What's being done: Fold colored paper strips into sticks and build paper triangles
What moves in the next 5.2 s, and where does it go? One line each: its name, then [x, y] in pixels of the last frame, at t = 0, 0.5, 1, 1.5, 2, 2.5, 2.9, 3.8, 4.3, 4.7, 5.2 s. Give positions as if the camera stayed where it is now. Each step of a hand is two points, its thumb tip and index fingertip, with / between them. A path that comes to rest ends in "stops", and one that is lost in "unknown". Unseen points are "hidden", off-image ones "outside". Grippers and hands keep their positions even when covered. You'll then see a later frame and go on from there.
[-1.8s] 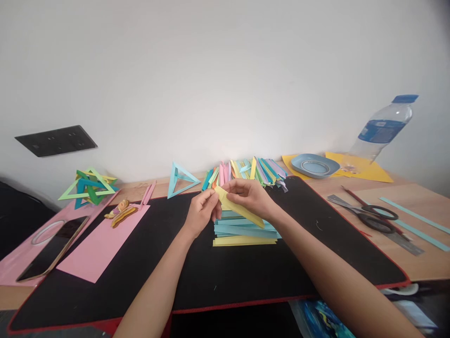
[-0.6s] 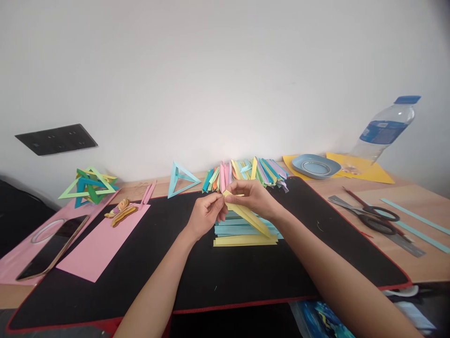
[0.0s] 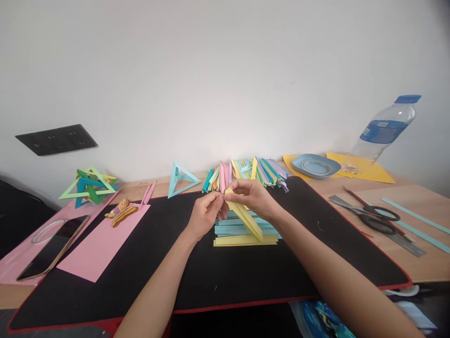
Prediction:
yellow paper strip: [244, 215] [238, 212] [240, 215] [241, 208] [241, 206] [240, 206] [241, 208] [243, 211] [225, 221] [217, 219] [214, 219]
right hand: [226, 198]/[229, 196] [225, 191]/[225, 186] [226, 192]/[226, 186] [226, 193]/[225, 190] [226, 196]/[224, 188] [226, 193]/[223, 190] [225, 196]/[223, 193] [226, 201]/[223, 191] [227, 194]/[230, 189] [224, 198]/[225, 187] [225, 198]/[227, 190]

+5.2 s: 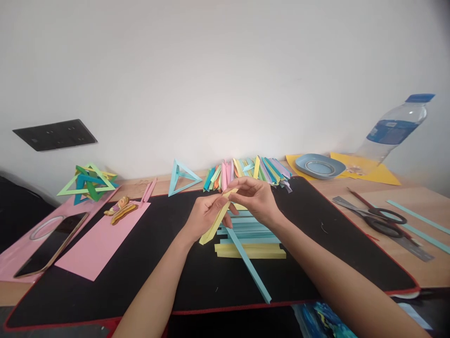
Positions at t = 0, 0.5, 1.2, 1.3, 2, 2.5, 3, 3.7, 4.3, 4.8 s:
yellow paper strip: [217, 220] [220, 218] [219, 218] [218, 220] [216, 222] [221, 227] [216, 219] [224, 218] [229, 215] [209, 203]
light blue paper strip: [248, 264] [248, 264] [248, 264] [248, 264] [248, 264] [248, 264] [248, 264] [248, 264] [254, 270] [263, 248]
left hand: [230, 198]/[237, 212] [231, 199]/[235, 215] [229, 197]/[232, 216] [228, 197]/[232, 216] [229, 196]/[233, 217] [231, 199]/[236, 220] [222, 190]/[228, 208] [222, 192]/[221, 213] [226, 195]/[225, 215] [200, 185]/[205, 180]
right hand: [229, 198]/[230, 190] [228, 199]/[228, 188] [230, 195]/[225, 188] [230, 194]/[226, 188] [228, 195]/[223, 189] [229, 189]/[224, 188] [228, 188]/[227, 186] [224, 203]/[222, 177] [226, 206]/[219, 180] [232, 232]/[231, 219]

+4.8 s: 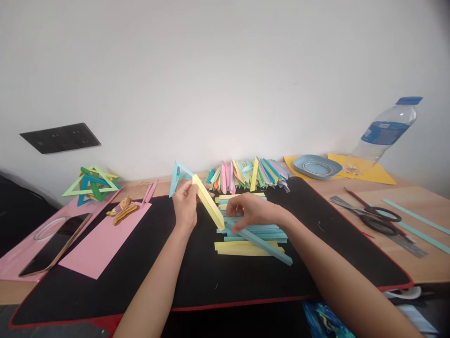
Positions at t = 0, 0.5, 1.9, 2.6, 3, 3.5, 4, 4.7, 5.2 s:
yellow paper strip: [209, 202] [217, 206] [229, 220] [216, 225] [210, 226] [210, 222] [211, 228] stops
light blue paper strip: [260, 243] [251, 232] stops
left hand: [200, 184]/[205, 180] [214, 188]/[216, 182] [228, 196]/[231, 200] [224, 193]/[227, 208] [226, 195]/[224, 211] [224, 194]/[226, 206] [232, 203]/[229, 221] [234, 202]/[230, 219] [232, 202]/[233, 214]
right hand: [231, 230]/[230, 217] [228, 202]/[225, 205] [227, 193]/[224, 181] [224, 194]/[222, 192] [223, 193]/[227, 199] [227, 188]/[231, 200] [229, 202]/[230, 202] [227, 199]/[230, 200] [225, 197]/[234, 198]

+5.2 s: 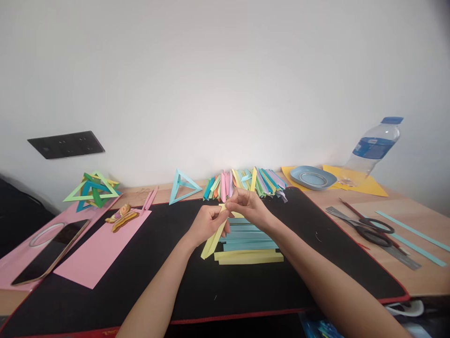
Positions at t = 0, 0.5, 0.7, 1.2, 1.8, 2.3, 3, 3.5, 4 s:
left hand: [233, 211]/[233, 223] [233, 211]/[234, 222] [231, 209]/[232, 219] [227, 203]/[228, 214] [228, 204]/[229, 218] [228, 206]/[229, 219] [229, 209]/[229, 220] [230, 207]/[230, 219] [230, 204]/[231, 216]
right hand: [225, 206]/[234, 206] [226, 195]/[232, 207] [228, 192]/[230, 205] [224, 197]/[225, 205] [227, 199]/[228, 209] [227, 200]/[228, 210] [226, 201]/[229, 210] [226, 196]/[230, 207] [227, 194]/[230, 207]

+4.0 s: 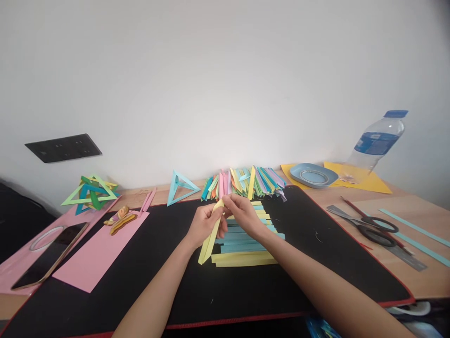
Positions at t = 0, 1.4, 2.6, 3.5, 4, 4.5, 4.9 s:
yellow paper strip: [210, 235] [205, 196] [200, 195] [201, 194] [199, 197] [200, 196] [221, 172]
left hand: [226, 206]/[227, 218] [215, 198]/[220, 203] [200, 192]/[200, 192] [195, 191]/[197, 188] [190, 189]/[196, 190] [194, 188]/[197, 192] [212, 198]/[212, 202]
right hand: [222, 196]/[226, 209] [220, 201]/[222, 194] [222, 200]/[225, 203] [219, 202]/[225, 205] [217, 206]/[223, 208] [217, 205]/[217, 202] [234, 188]/[233, 188]

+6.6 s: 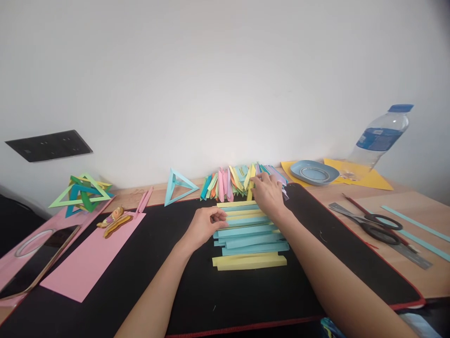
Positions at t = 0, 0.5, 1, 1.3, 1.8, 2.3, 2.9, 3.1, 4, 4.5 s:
light blue paper strip: [241, 208] [241, 208] [241, 211] [223, 208] [229, 211] [228, 227] [231, 224] [229, 220] [248, 220] [252, 224]
left hand: [231, 225]/[229, 222] [225, 218]/[229, 219] [221, 212]/[222, 209] [219, 207]/[220, 199] [221, 203]/[217, 200] [218, 215]/[217, 210] [214, 215]/[218, 216] [213, 214]/[214, 219] [221, 222]/[228, 218] [225, 230]/[228, 230]
right hand: [255, 187]/[252, 183] [245, 193]/[252, 203] [245, 182]/[248, 193] [226, 206]/[225, 212] [224, 210]/[221, 201] [225, 213]/[228, 213] [238, 209]/[245, 213] [238, 204]/[236, 203] [217, 230]/[222, 232] [225, 225]/[225, 229]

